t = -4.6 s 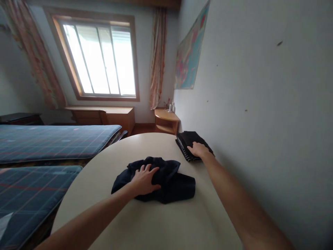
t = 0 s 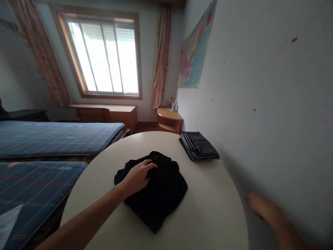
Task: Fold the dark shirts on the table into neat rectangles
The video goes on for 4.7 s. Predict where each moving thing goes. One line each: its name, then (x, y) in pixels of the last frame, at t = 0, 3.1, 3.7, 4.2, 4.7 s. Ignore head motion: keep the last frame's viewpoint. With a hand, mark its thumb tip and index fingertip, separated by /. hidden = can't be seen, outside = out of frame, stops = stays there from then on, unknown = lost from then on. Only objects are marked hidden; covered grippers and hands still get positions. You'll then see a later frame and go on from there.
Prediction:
black and white striped shirt: (199, 146) (157, 181) stops
dark gray shirt with white piping: hidden (195, 145) (199, 130) (188, 120) (179, 91)
left hand: (148, 176)/(158, 167) (153, 158)/(148, 157) (168, 156)/(168, 145) (179, 94)/(176, 94) (151, 63)/(154, 63)
right hand: (243, 190)/(243, 193) (192, 150)/(196, 147) (226, 103)/(221, 101) (194, 98)/(200, 83) (181, 128)/(178, 133)

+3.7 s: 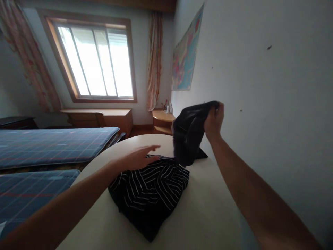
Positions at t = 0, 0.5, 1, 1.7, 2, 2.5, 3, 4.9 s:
dark gray shirt with white piping: (189, 132) (176, 124) (164, 98) (147, 113) (148, 113) (154, 85) (152, 166) (150, 186)
black collared shirt: (201, 154) (201, 154) (201, 154) (201, 154) (201, 154) (201, 154) (201, 154) (165, 131)
left hand: (160, 159)/(161, 148) (167, 100)/(165, 99) (137, 71)/(141, 71) (127, 79)/(129, 76) (122, 81)/(126, 78) (151, 102)/(148, 88) (130, 155)/(141, 145) unknown
right hand: (213, 106)/(209, 103) (181, 103)/(187, 88) (172, 131)/(170, 135) (158, 146)/(162, 143) (172, 124)/(169, 126) (161, 52)/(153, 55) (170, 130)/(170, 133) (175, 157)/(171, 138)

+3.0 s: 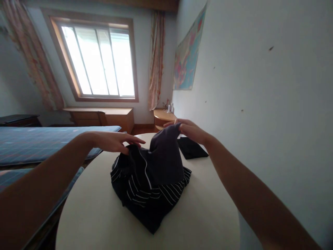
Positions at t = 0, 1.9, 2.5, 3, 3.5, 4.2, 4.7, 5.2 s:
navy blue shirt: (151, 219) (151, 219) (151, 219) (151, 219) (153, 225) (138, 162) (130, 160) (132, 159)
black and white striped shirt: (151, 195) (151, 195) (151, 195) (151, 195) (186, 170) (145, 143) (136, 145) hidden
dark gray shirt with white piping: (156, 161) (153, 180) (153, 180) (153, 180) (159, 213) (135, 154) (124, 151) (126, 150)
black collared shirt: (193, 148) (169, 129) (196, 116) (153, 144) (141, 174) (110, 155) (103, 150) (107, 150)
right hand: (173, 127)/(173, 131) (177, 154)/(174, 136) (198, 72)/(192, 75) (175, 117)/(168, 108) (184, 217)/(168, 172) (168, 168)/(169, 159) stops

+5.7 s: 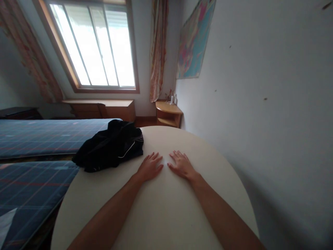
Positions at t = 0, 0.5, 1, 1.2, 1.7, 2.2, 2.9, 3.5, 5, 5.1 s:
black collared shirt: (106, 146) (106, 146) (106, 146) (106, 146) (106, 146) (106, 146) (104, 145) (144, 155) (167, 158) (167, 159)

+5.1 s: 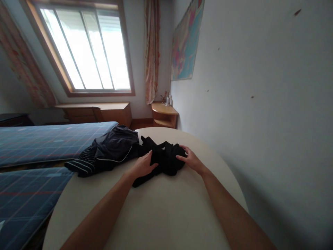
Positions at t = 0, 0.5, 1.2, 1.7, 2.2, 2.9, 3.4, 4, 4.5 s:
black collared shirt: (163, 159) (167, 164) (164, 165) (166, 163) (165, 164) (166, 159) (166, 153) (165, 153) (164, 155)
left hand: (157, 164)/(155, 152) (152, 151)/(150, 140) (147, 159)/(149, 157) (160, 168)/(160, 157) (157, 161)/(160, 159) (145, 150)/(142, 138) (135, 143)/(133, 135) (139, 142)/(136, 135) unknown
right hand: (177, 156)/(178, 146) (189, 146)/(188, 142) (185, 154)/(184, 153) (188, 152)/(191, 144) (184, 163)/(181, 154) (167, 177)/(164, 171) (200, 149)/(196, 146) (179, 165)/(177, 162) (187, 150)/(185, 148)

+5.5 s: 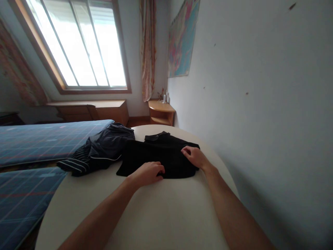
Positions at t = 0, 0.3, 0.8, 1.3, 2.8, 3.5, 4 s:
black collared shirt: (161, 156) (161, 156) (162, 164) (160, 169) (164, 191) (164, 179) (166, 184)
left hand: (161, 177)/(164, 175) (158, 174)/(161, 175) (160, 188)/(163, 185) (170, 207)/(173, 199) (148, 153)/(146, 149) (145, 135)/(147, 133) (159, 155)/(156, 147)
right hand: (182, 151)/(181, 152) (184, 147)/(183, 153) (190, 146)/(188, 159) (179, 156)/(178, 156) (174, 152)/(175, 149) (181, 135)/(179, 133) (174, 146)/(176, 141)

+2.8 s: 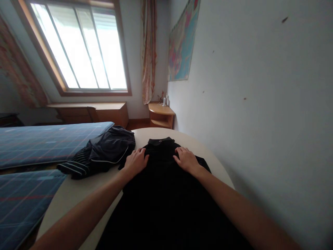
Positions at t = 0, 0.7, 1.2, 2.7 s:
black collared shirt: (164, 194) (164, 182) (166, 188) (171, 186)
left hand: (148, 156)/(146, 152) (146, 138)/(147, 136) (159, 158)/(156, 150) (151, 163)/(148, 155)
right hand: (174, 155)/(175, 152) (181, 138)/(179, 136) (174, 149)/(176, 144) (198, 140)/(199, 136)

